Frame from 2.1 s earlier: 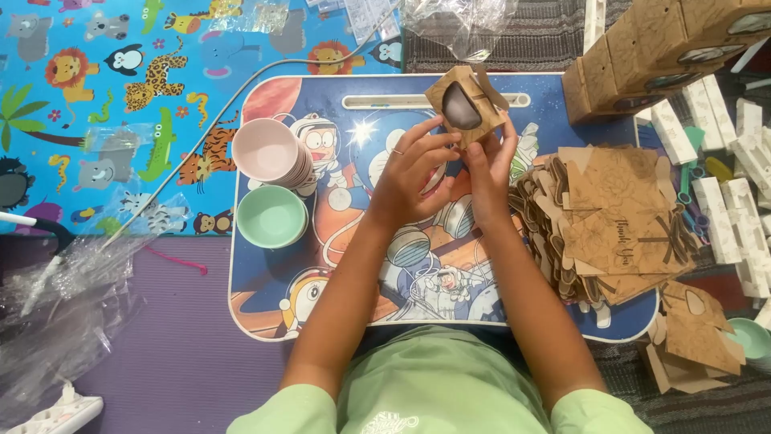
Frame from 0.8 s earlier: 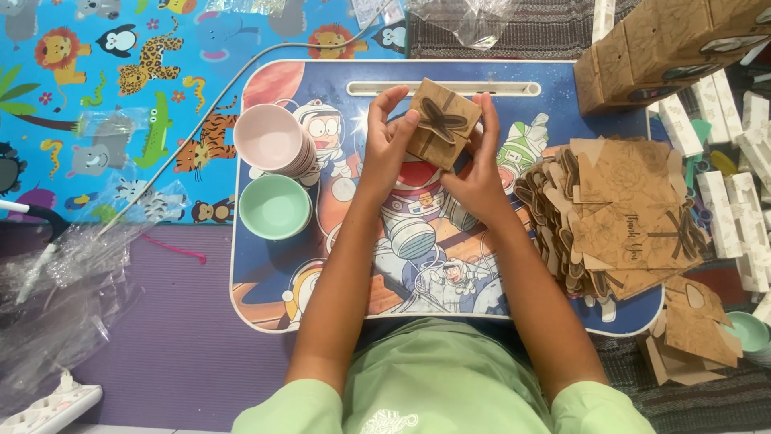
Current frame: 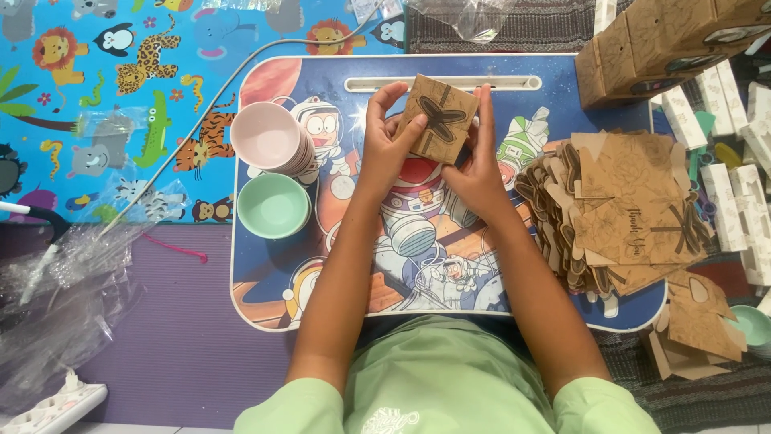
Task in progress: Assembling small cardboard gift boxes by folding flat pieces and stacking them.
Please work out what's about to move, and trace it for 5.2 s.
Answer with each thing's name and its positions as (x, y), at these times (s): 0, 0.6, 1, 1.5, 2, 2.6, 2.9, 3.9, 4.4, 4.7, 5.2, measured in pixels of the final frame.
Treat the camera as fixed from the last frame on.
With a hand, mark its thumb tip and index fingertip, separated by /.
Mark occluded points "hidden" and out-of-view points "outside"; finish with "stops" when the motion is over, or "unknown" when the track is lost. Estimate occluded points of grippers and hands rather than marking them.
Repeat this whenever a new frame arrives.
small cardboard gift box with bow: (437, 121) (440, 123) (447, 128) (444, 129) (444, 129) (444, 130) (443, 130) (422, 96) (553, 67) (555, 72) (561, 77)
left hand: (423, 118)/(399, 84) (432, 126)/(404, 83) (441, 132)/(413, 83) (433, 124)/(410, 84) (425, 118)/(409, 85) (427, 119)/(411, 87) (426, 118)/(411, 87) (403, 100)/(370, 74) (544, 51)/(508, 20) (547, 56)/(519, 41) (551, 63)/(527, 46)
right hand: (448, 174)/(485, 88) (437, 152)/(481, 88) (450, 142)/(489, 88) (459, 141)/(487, 89) (463, 139)/(485, 90) (449, 144)/(485, 91) (447, 145)/(485, 90) (456, 142)/(457, 132) (437, 163)/(448, 140) (438, 154)/(447, 142) (445, 153)/(448, 144)

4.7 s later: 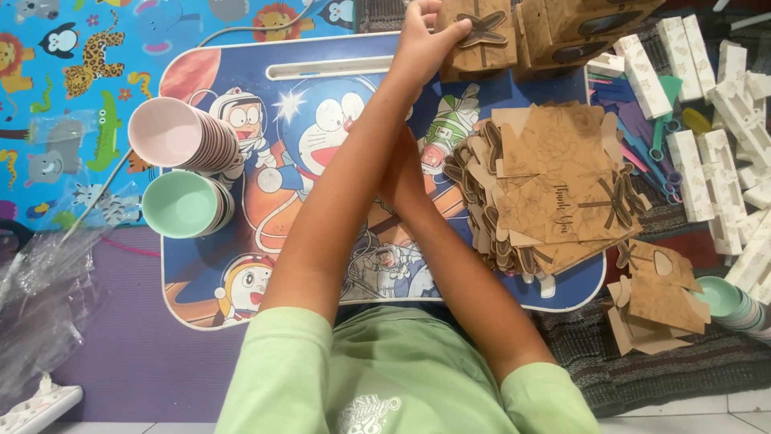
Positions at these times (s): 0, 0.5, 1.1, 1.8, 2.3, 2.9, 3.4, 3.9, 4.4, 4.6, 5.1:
left hand: (467, 23)/(442, 9) (474, 30)/(451, 14) (441, 99)/(412, 33) (142, 291)/(101, 287) (167, 280)/(164, 273) (172, 278)/(162, 272) (173, 276)/(162, 269) (177, 274)/(171, 265) (170, 269)/(182, 260) (164, 267)/(180, 258) (163, 267)/(177, 257)
right hand: (358, 136)/(370, 124) (362, 135)/(368, 125) (356, 138)/(353, 131) (347, 134)/(342, 130) stops

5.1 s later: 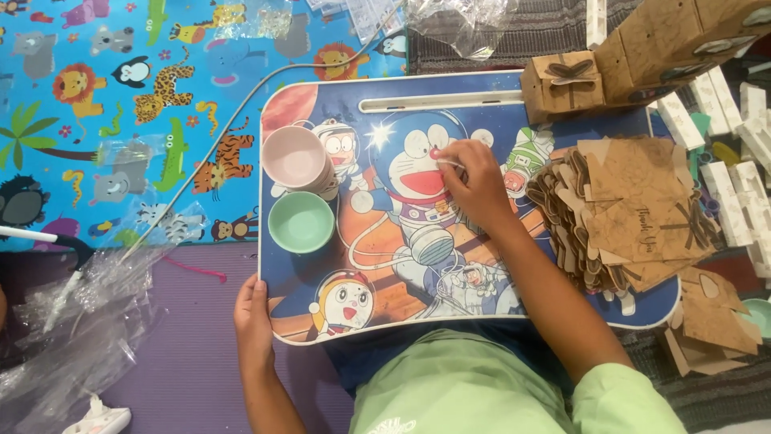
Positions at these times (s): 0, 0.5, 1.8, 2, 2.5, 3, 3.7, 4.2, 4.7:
right hand: (446, 161)/(438, 159) (734, 0)/outside (680, 32)/(738, 21) (682, 33)/(736, 23) (677, 30)/(760, 9) (674, 29)/(748, 12) (677, 32)/(758, 11) (678, 36)/outside (675, 32)/outside

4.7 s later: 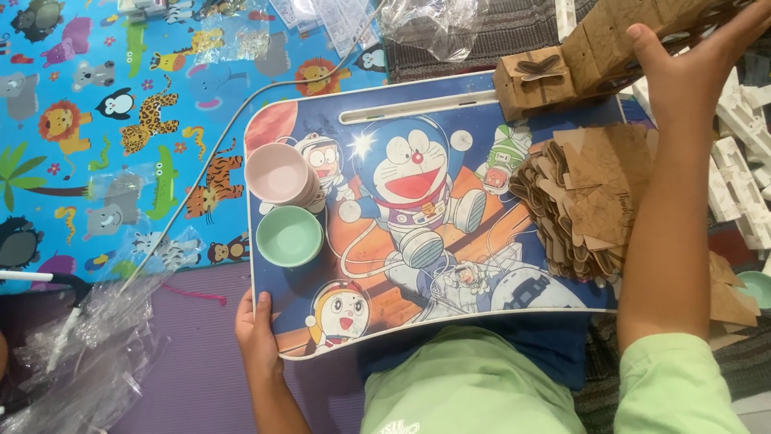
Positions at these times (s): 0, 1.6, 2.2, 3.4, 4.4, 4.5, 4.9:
left hand: (265, 292)/(262, 283) (330, 297)/(311, 284) (455, 191)/(457, 186) stops

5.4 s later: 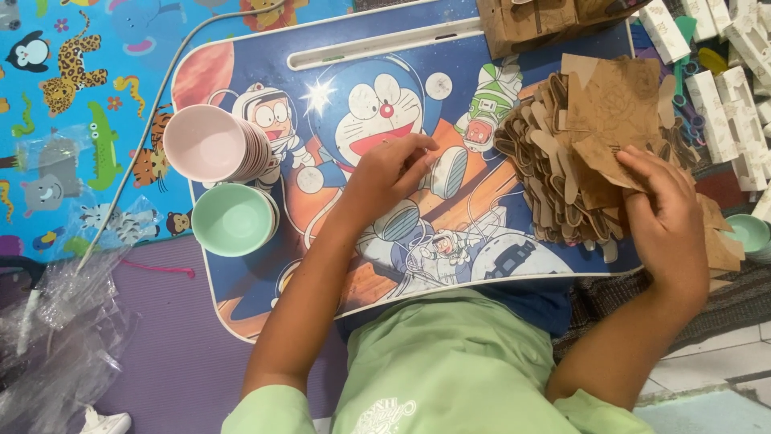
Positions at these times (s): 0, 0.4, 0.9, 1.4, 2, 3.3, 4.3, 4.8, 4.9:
flat cardboard box blank: (617, 127) (660, 112) (676, 69) (482, 73) (480, 75) (469, 87) (455, 87) (463, 96) (460, 95)
left hand: (433, 159)/(436, 152) (432, 158)/(434, 153) (433, 157)/(435, 151) (380, 123)/(396, 96) (363, 119)/(406, 99) (374, 115)/(375, 76) (393, 118)/(368, 66) (394, 122)/(376, 80) (390, 121)/(377, 84)
right hand: (641, 191)/(619, 155) (701, 177)/(689, 142) (731, 148)/(770, 113) (537, 113)/(553, 72) (524, 117)/(551, 82) (522, 121)/(552, 78) (500, 123)/(539, 80) (511, 123)/(551, 81) (510, 125)/(549, 84)

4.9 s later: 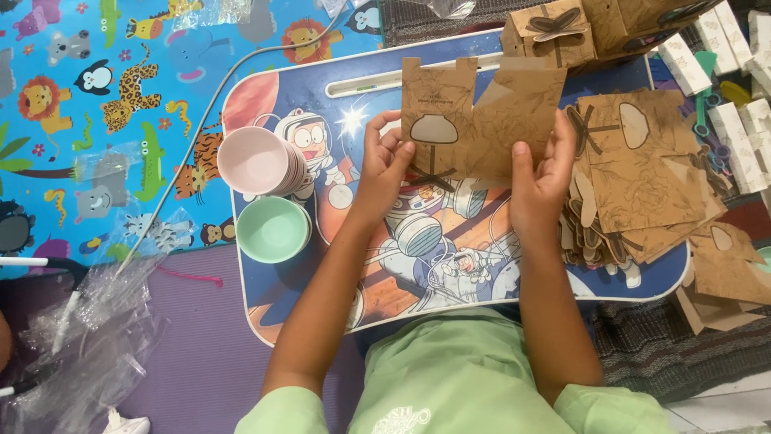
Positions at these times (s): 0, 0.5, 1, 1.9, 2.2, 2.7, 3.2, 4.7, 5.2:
flat cardboard box blank: (477, 123) (466, 126) (466, 126) (473, 129) (471, 133) (461, 143) (463, 149) (447, 186) (449, 188)
left hand: (412, 145)/(401, 112) (422, 151)/(396, 112) (427, 155)/(394, 113) (431, 158)/(400, 111) (424, 155)/(400, 113) (420, 158)/(404, 116) (423, 160)/(409, 120) (404, 162)/(467, 178) (404, 162)/(467, 187)
right hand: (523, 151)/(560, 114) (506, 148)/(536, 110) (496, 148)/(531, 109) (495, 149)/(535, 107) (478, 154)/(489, 121) (465, 162)/(478, 126) (468, 161)/(485, 142) (457, 173)/(463, 160) (458, 174)/(465, 166)

